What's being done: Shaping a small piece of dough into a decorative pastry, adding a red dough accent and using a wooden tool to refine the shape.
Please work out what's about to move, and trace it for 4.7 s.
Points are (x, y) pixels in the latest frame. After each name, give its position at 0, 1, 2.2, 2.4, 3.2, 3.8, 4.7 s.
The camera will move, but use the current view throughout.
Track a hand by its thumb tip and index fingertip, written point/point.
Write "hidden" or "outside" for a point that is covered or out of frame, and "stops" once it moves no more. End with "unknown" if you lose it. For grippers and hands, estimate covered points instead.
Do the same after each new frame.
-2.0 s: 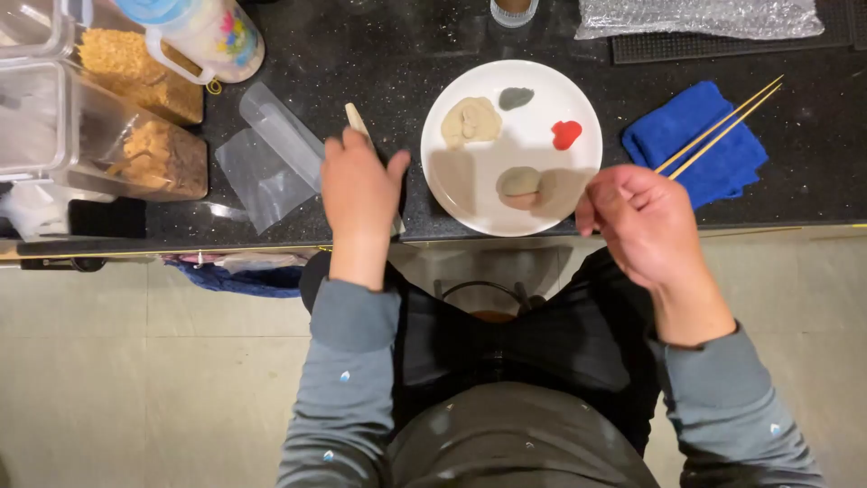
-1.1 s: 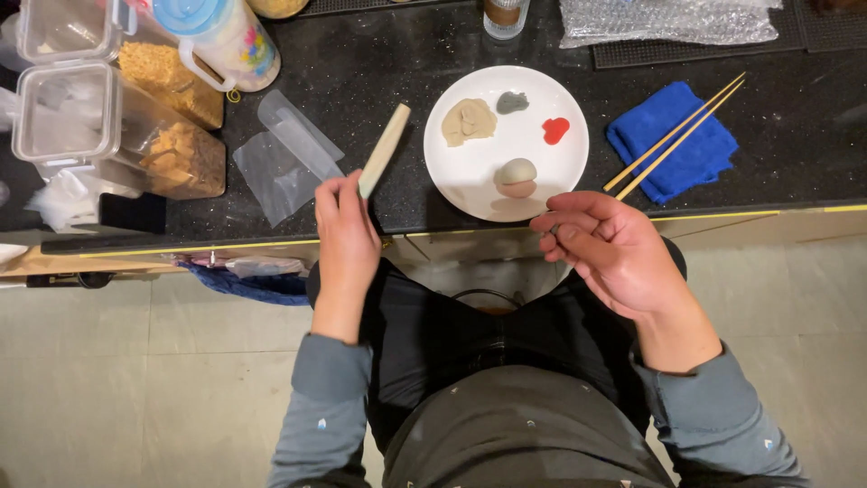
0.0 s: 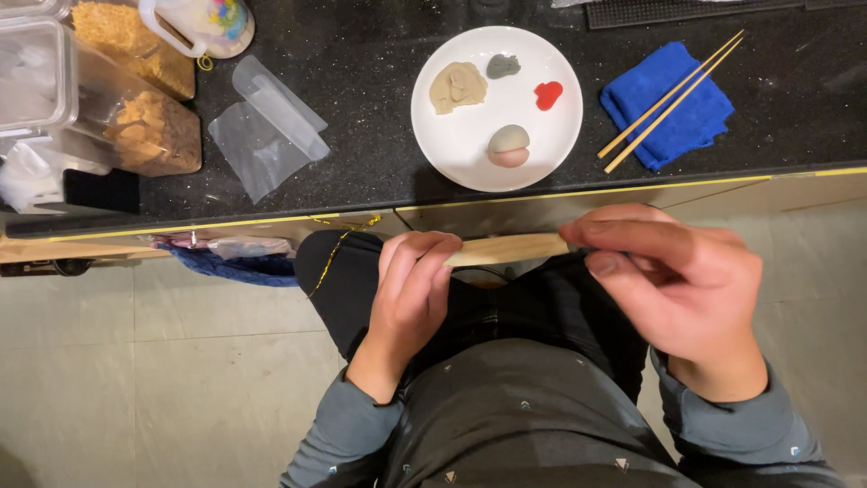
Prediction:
wooden sculpting tool with teal end: (471, 252) (478, 262) (477, 252) (477, 250) (446, 234) (443, 210) (457, 200)
tiny dark gray dough piece: (570, 243) (572, 262) (562, 235) (570, 226) (606, 197) hidden hidden
left hand: (444, 268)/(454, 244) (445, 263)/(458, 250) (456, 262)/(463, 246) (458, 261)/(462, 244) (438, 251)/(433, 232) (487, 240)/(475, 216) (509, 247)/(486, 221)
right hand: (590, 252)/(590, 234) (577, 269)/(586, 225) (564, 251)/(574, 238) (575, 237)/(583, 228) (625, 170)/(603, 227) (514, 242)/(517, 199) (512, 236)/(509, 225)

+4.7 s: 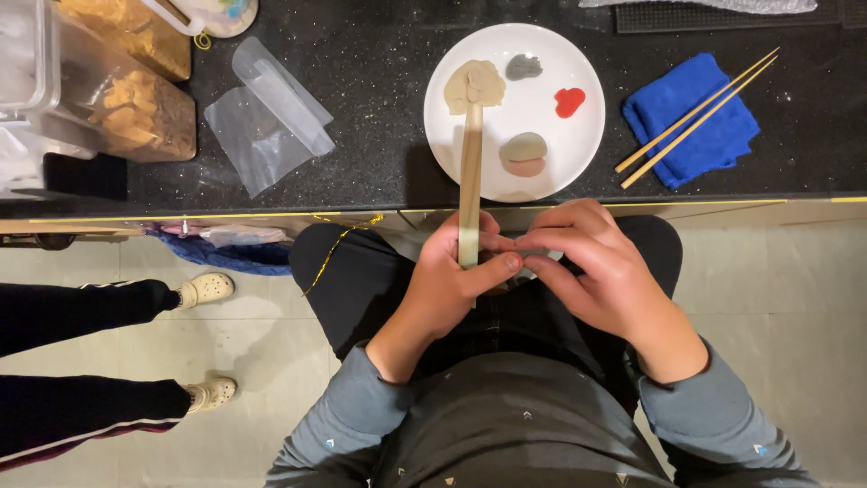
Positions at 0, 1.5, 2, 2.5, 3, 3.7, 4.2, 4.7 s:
wooden sculpting tool with teal end: (469, 210) (410, 199) (459, 239) (506, 308) (501, 307) (492, 327) stops
tiny dark gray dough piece: hidden hidden hidden (600, 283) (595, 313) (584, 351) stops
left hand: (520, 263)/(496, 231) (464, 235)/(448, 216) (500, 282)/(492, 253) (524, 333)/(510, 295) (505, 317)/(499, 290) (491, 338)/(494, 301) (473, 335)/(491, 295) (485, 333)/(500, 302)
right hand: (526, 254)/(524, 243) (514, 166)/(510, 158) (530, 257)/(536, 246) (614, 285)/(587, 264) (604, 319)/(605, 308) (584, 372)/(587, 335) (612, 356)/(585, 326) (616, 377)/(593, 345)

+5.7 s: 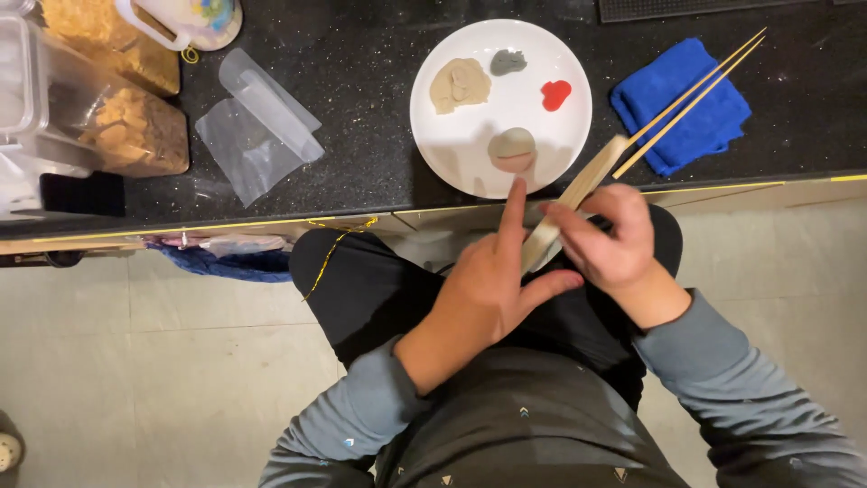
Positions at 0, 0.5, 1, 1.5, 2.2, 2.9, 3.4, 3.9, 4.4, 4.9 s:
wooden sculpting tool with teal end: (569, 203) (698, 230) (721, 223) (529, 152) (499, 161) (473, 147) (473, 147) (473, 147) (499, 168) (518, 161)
two-tone dough ball pastry: (512, 150) (522, 142) (510, 122) (460, 151) (453, 200) (464, 275) (460, 263) (456, 251) (418, 241) (406, 221)
left hand: (573, 282)/(514, 182) (521, 179)/(532, 128) (531, 126)/(505, 100) (428, 146)/(447, 120) (412, 187)/(460, 156) (414, 176)/(502, 155) (374, 182)/(464, 124) (370, 179)/(467, 118) (398, 216)/(422, 172) (378, 189)/(422, 173)
right hand: (553, 225)/(546, 207) (652, 194)/(671, 179) (663, 186)/(678, 177) (545, 127)/(538, 123) (509, 149)/(508, 144) (451, 317)/(426, 244) (405, 337)/(368, 223) (645, 204)/(557, 144) (496, 166)/(495, 159) (507, 159)/(503, 156)

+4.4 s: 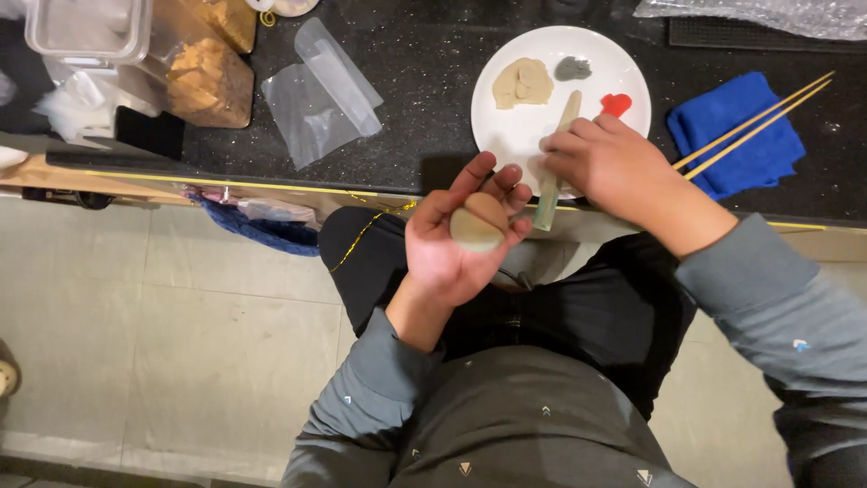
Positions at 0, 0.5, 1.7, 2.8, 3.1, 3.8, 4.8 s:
wooden sculpting tool with teal end: (554, 169) (583, 162) (748, 271) (720, 289) (718, 304) (715, 309) (774, 277)
two-tone dough ball pastry: (478, 222) (466, 202) (523, 256) (537, 279) (537, 282) (537, 284) (531, 276)
left hand: (459, 196)/(491, 157) (444, 168)/(487, 160) (518, 208)/(562, 207) (543, 223)/(575, 249) (546, 227)/(579, 254) (547, 227)/(581, 255) (536, 225)/(567, 248)
right hand: (552, 166)/(553, 160) (573, 158)/(570, 154) (778, 289)/(803, 234) (716, 304)/(765, 260) (700, 321)/(751, 276) (671, 318)/(707, 279) outside/(859, 251)

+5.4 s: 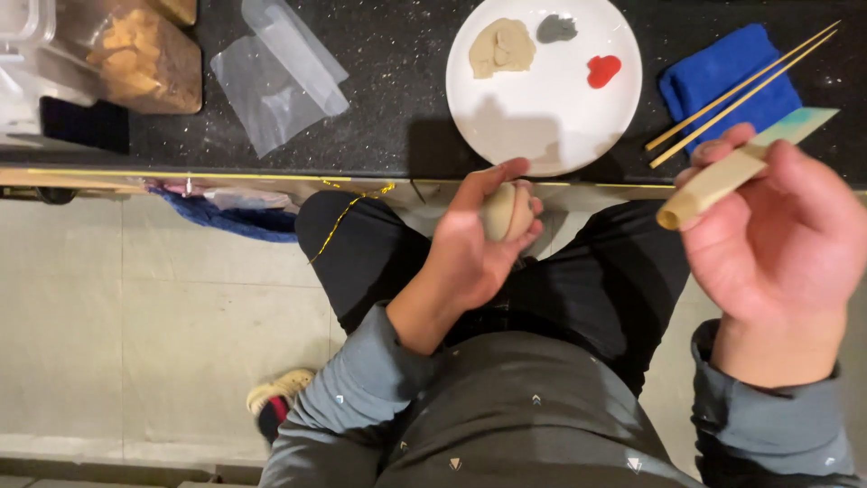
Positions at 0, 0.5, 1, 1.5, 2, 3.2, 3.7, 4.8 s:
wooden sculpting tool with teal end: (742, 165) (744, 168) (701, 195) (575, 233) (369, 239) (409, 221) (413, 225) (431, 233)
two-tone dough ball pastry: (507, 211) (523, 140) (534, 136) (518, 130) stops
left hand: (498, 170)/(524, 164) (536, 122)/(526, 115) (541, 148)/(536, 118) (592, 269)/(626, 198) (404, 246)/(407, 218) (439, 222)/(432, 198) (440, 225)/(435, 199) (460, 231)/(452, 205)
right hand: (781, 152)/(743, 141) (761, 156)/(742, 152) (718, 182)/(706, 179) (590, 218)/(560, 228) (596, 72)/(599, 74) (579, 77)/(579, 70) (577, 89)/(585, 85) (611, 113)/(594, 108)

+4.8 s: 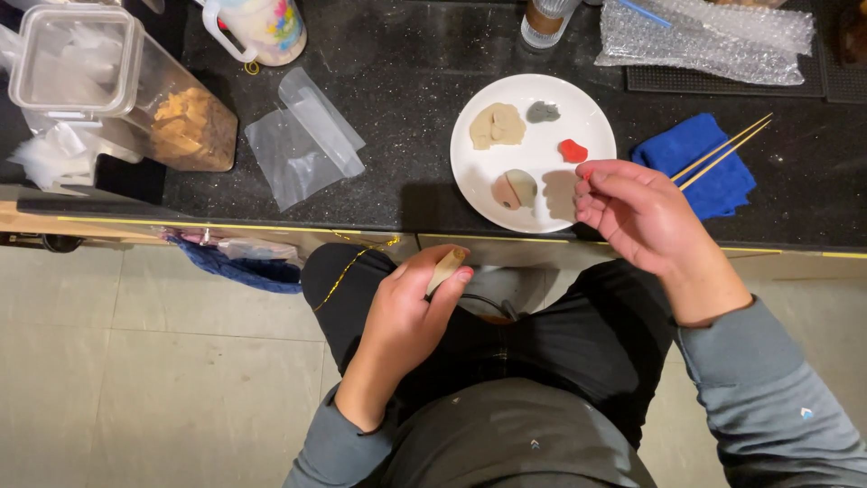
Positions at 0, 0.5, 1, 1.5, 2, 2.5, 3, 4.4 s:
wooden sculpting tool with teal end: (442, 274) (446, 274) (460, 277) (487, 280) (476, 285) (478, 287) (478, 290) (556, 304)
tiny red dough piece: (588, 174) (574, 196) (557, 222) (537, 253) (538, 279) (538, 290) (546, 304) (567, 335)
left hand: (468, 273)/(460, 250) (468, 274)/(461, 252) (488, 278)/(482, 257) (512, 281)/(506, 257) (519, 287)/(516, 262) (523, 292)/(519, 264) (524, 298)/(522, 269) (574, 316)/(596, 282)
right hand: (595, 177)/(581, 172) (598, 181)/(589, 200) (573, 239)/(567, 257) (541, 264)/(535, 240) (543, 289)/(543, 264) (566, 298)/(542, 284) (567, 302)/(557, 282) (556, 295)/(540, 306)

